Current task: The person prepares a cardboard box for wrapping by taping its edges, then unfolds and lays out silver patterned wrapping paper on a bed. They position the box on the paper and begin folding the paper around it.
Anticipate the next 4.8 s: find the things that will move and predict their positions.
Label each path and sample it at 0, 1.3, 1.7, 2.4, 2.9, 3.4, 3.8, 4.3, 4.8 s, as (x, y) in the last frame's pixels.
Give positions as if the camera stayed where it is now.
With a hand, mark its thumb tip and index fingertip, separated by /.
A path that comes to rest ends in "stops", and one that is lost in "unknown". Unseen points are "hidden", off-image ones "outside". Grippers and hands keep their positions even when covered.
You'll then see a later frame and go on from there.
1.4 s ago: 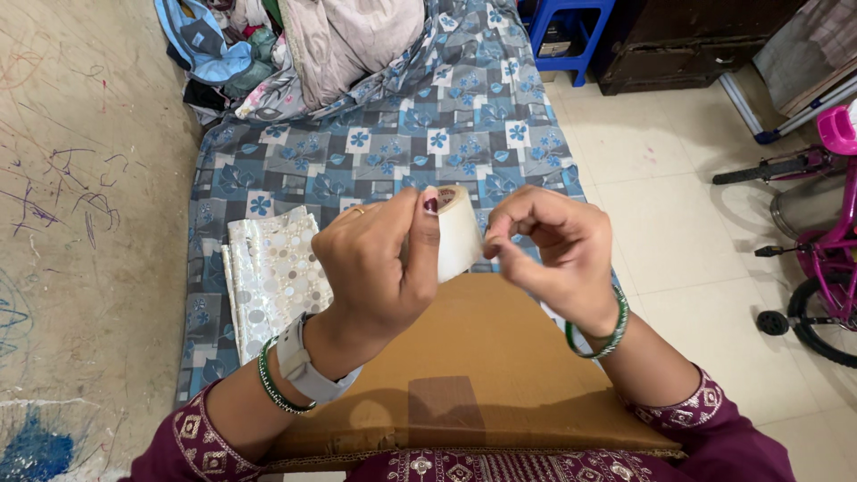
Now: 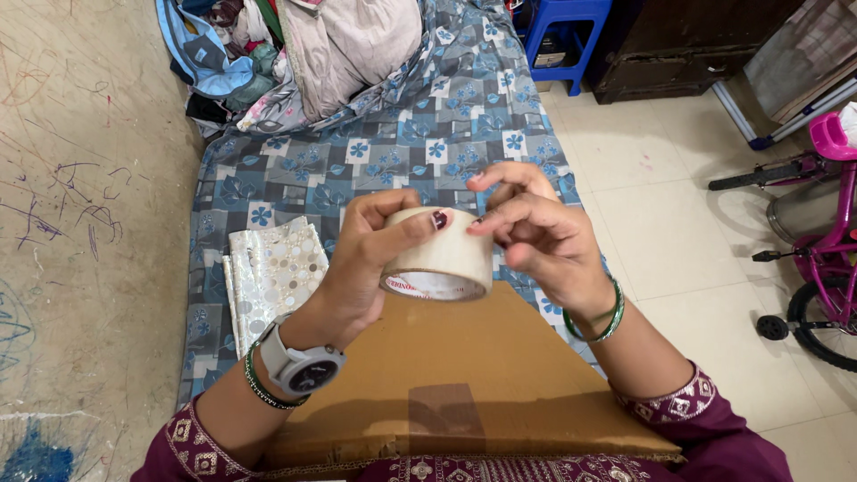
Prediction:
roll of clear tape: (437, 254) (485, 253) (501, 286) (521, 260) (516, 274) (510, 240) (525, 214) (538, 213) (551, 207)
large metal scissors: hidden (562, 289) (562, 289) (562, 289) (562, 289) (562, 289) (544, 292) (528, 283) (533, 297)
left hand: (431, 224)/(417, 241) (512, 269)/(500, 195) (514, 259)/(508, 226) (522, 265)/(529, 180) (519, 260)/(528, 190) (510, 213)/(525, 191) (523, 196)/(534, 174) (535, 199)/(542, 171) (539, 199)/(559, 166)
right hand: (509, 256)/(479, 234) (523, 208)/(526, 202) (538, 189)/(557, 192) (529, 184)/(551, 178) (519, 175)/(533, 173) (587, 199)/(583, 197) (554, 316)/(570, 297) (525, 311)/(545, 307) (527, 323)/(537, 321)

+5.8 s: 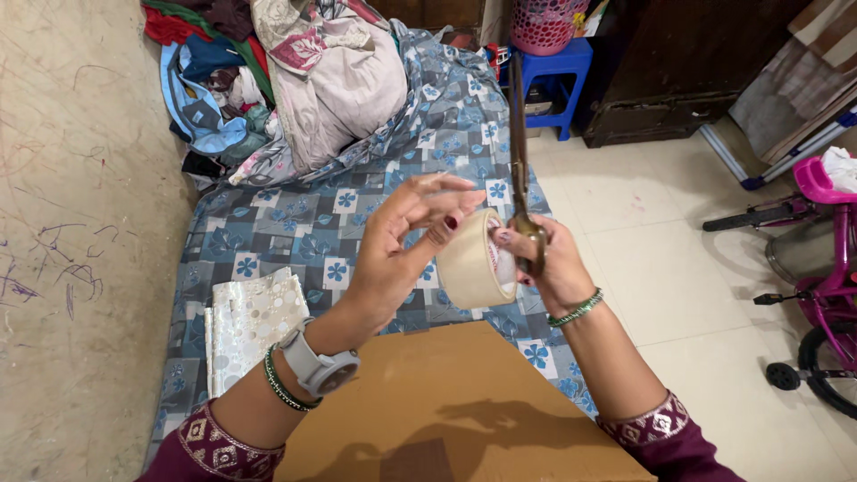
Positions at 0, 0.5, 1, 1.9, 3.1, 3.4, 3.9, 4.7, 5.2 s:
roll of clear tape: (477, 260) (458, 270) (420, 280) (412, 303) (417, 299) (411, 287) (418, 294) (431, 316) (430, 314)
large metal scissors: (521, 194) (491, 209) (538, 240) (547, 263) (578, 230) (596, 265) (584, 274) (565, 281) (562, 277)
strip of clear tape: hidden hidden hidden hidden (424, 171) (390, 144) (400, 148) (436, 171) (434, 173)
left hand: (461, 225)/(463, 187) (425, 199)/(455, 182) (322, 160)/(440, 185) (335, 150)/(457, 220) (409, 231)/(447, 175) (309, 165)/(419, 141) (306, 163)/(435, 144) (335, 160)/(467, 170) (390, 211)/(465, 167)
right hand: (499, 235)/(507, 236) (477, 268)/(489, 261) (601, 286)/(558, 293) (619, 314)/(616, 305) (628, 284)/(627, 286) (656, 328)/(659, 313) (637, 337)/(652, 319) (621, 344)/(636, 319) (603, 322)/(617, 323)

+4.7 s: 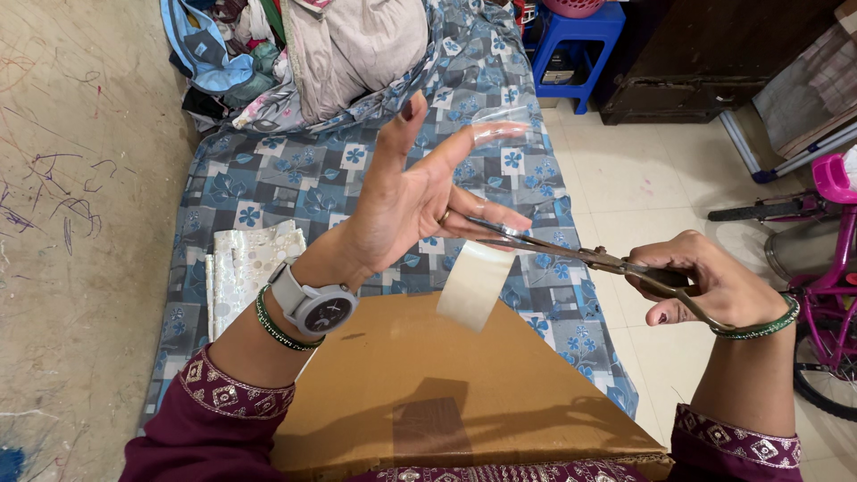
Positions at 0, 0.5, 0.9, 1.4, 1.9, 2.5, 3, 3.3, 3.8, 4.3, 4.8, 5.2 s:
roll of clear tape: (475, 284) (475, 282) (470, 277) (447, 226) (473, 228) (540, 224) (635, 308) (604, 352) (604, 357) (605, 364) stops
large metal scissors: (599, 260) (593, 256) (608, 252) (589, 329) (579, 340) stops
flat brown cardboard box: (449, 382) (449, 382) (449, 382) (449, 382) (449, 382) (449, 382) (449, 382) (449, 382) (449, 382) (441, 379) (435, 377) (444, 354)
strip of clear tape: (498, 126) (495, 128) (488, 130) (422, 80) (429, 69) (580, 87) (602, 107) (584, 130) (563, 139) (383, 343) (346, 348) (299, 295)
strip of clear tape: hidden hidden (497, 190) (449, 123) (462, 113) (586, 114) (615, 122) (593, 162) (572, 190) hidden hidden hidden
left hand: (402, 99)/(519, 131) (458, 164)/(519, 128) (485, 252)/(500, 135) (445, 184)/(435, 76) (455, 173)/(438, 71) (576, 209)/(577, 90) (585, 208)/(606, 111) (582, 203)/(585, 131) (561, 179)/(555, 148) (350, 350)/(400, 326) outside/(341, 340) (298, 424)/(300, 277)
right hand: (649, 327)/(662, 303) (629, 304)/(641, 305) (641, 298)/(642, 304) (577, 336)/(585, 336) (580, 316)/(587, 312) (568, 206)/(560, 194) (637, 287)/(643, 282) (607, 333)/(626, 330) (599, 303)/(598, 295) (615, 462)/(594, 402) (611, 469)/(568, 379) (611, 401)/(586, 348)

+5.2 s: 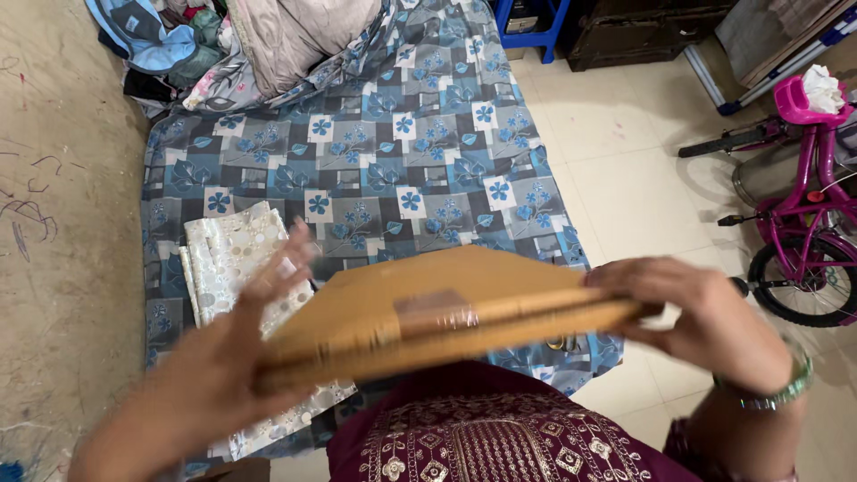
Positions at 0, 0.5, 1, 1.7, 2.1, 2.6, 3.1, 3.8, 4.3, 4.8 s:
flat brown cardboard box: (442, 311) (411, 191) (413, 191) (393, 204) (393, 203) (380, 216) (374, 223) (368, 234) (361, 239) (362, 248)
strip of clear tape: (295, 258) (409, 27) (437, 6) (483, 47) (499, 68) (506, 88) (505, 99) (501, 108) (508, 109) (511, 112)
strip of clear tape: hidden hidden (481, 53) (527, 55) (592, 81) (578, 150) (565, 161) (563, 165) (569, 161) (557, 175)
left hand: (311, 386)/(294, 239) (477, 141)/(408, 19) (406, 44)/outside (544, 140)/(489, 8) (540, 183)/(502, 49) (516, 177)/(509, 69) (525, 189)/(509, 81) (505, 185)/(507, 82) (523, 190)/(515, 84) (518, 193)/(518, 87)
right hand: (610, 330)/(584, 283) (521, 190)/(547, 121) (546, 89)/(541, 76) (553, 39)/(556, 43) (604, 56)/(607, 57) (584, 133)/(580, 129) (564, 149)/(564, 145) (565, 165)/(559, 125) (569, 155)/(575, 140) (560, 181)/(555, 157)

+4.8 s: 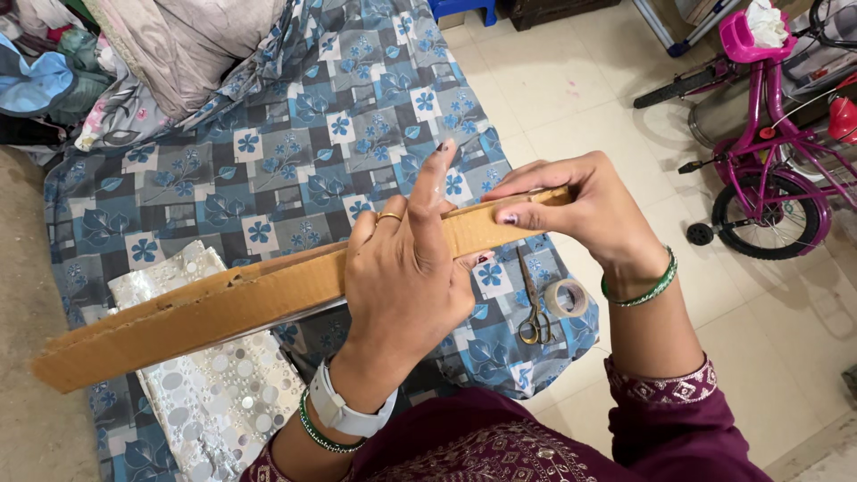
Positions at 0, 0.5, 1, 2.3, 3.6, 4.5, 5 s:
flat brown cardboard box: (321, 284) (296, 309) (317, 351) (319, 338) (251, 390) (265, 380) (280, 369)
strip of clear tape: (437, 167) (421, 156) (135, 254) (269, 162) (140, 306) (149, 315) (184, 306)
left hand: (462, 246)/(436, 149) (465, 239)/(424, 135) (317, 315)/(125, 228) (271, 302)/(158, 234) (218, 323)/(145, 306) (223, 320)/(141, 301) (235, 328)/(158, 299)
right hand: (508, 222)/(499, 194) (485, 250)/(475, 192) (482, 248)/(471, 204) (284, 160)/(291, 162) (149, 316)/(168, 302) (184, 309)/(141, 304) (194, 300)/(180, 271)

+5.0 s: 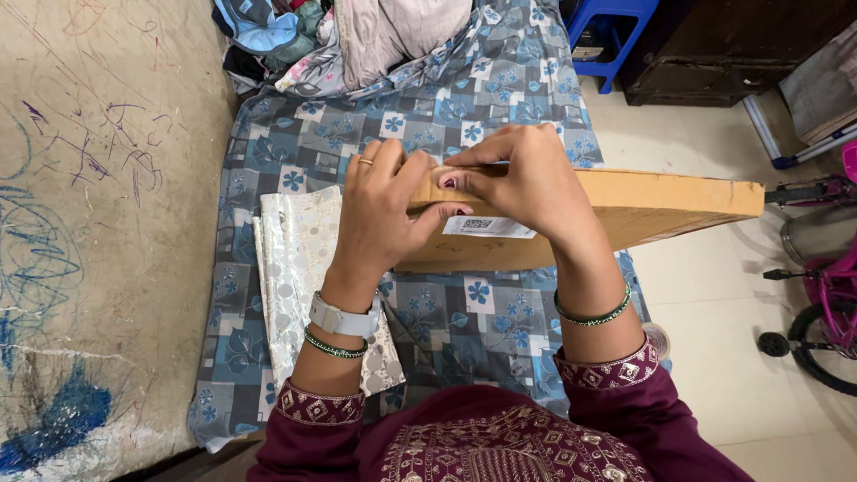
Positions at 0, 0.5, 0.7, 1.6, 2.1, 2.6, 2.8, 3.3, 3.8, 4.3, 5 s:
flat brown cardboard box: (549, 218) (569, 213) (552, 209) (497, 156) (498, 158) (487, 207) (487, 205) (495, 205) (495, 205) (497, 205) (530, 168)
silver patterned wrapping paper: (311, 288) (311, 288) (311, 288) (311, 288) (311, 288) (311, 288) (311, 288) (311, 288) (329, 291) (335, 299) (356, 272)
strip of clear tape: (442, 181) (452, 169) (459, 164) hidden hidden hidden hidden hidden hidden hidden hidden
left hand: (467, 209)/(429, 170) (457, 194)/(432, 161) (466, 191)/(425, 153) (408, 206)/(397, 194) (430, 195)/(424, 199) (430, 248)/(421, 235) (434, 262)/(424, 248) (394, 302)/(387, 292) (312, 355)/(281, 352) (346, 343)/(319, 332) (395, 292)/(369, 273)
right hand: (451, 178)/(450, 155) (476, 203)/(449, 170) (528, 199)/(523, 158) (557, 221)/(559, 217) (563, 177)/(572, 192) (555, 227)/(555, 225) (557, 239)/(560, 237) (518, 279)/(521, 267) (419, 309)/(420, 297) (517, 288)/(509, 294) (608, 214)/(610, 212)

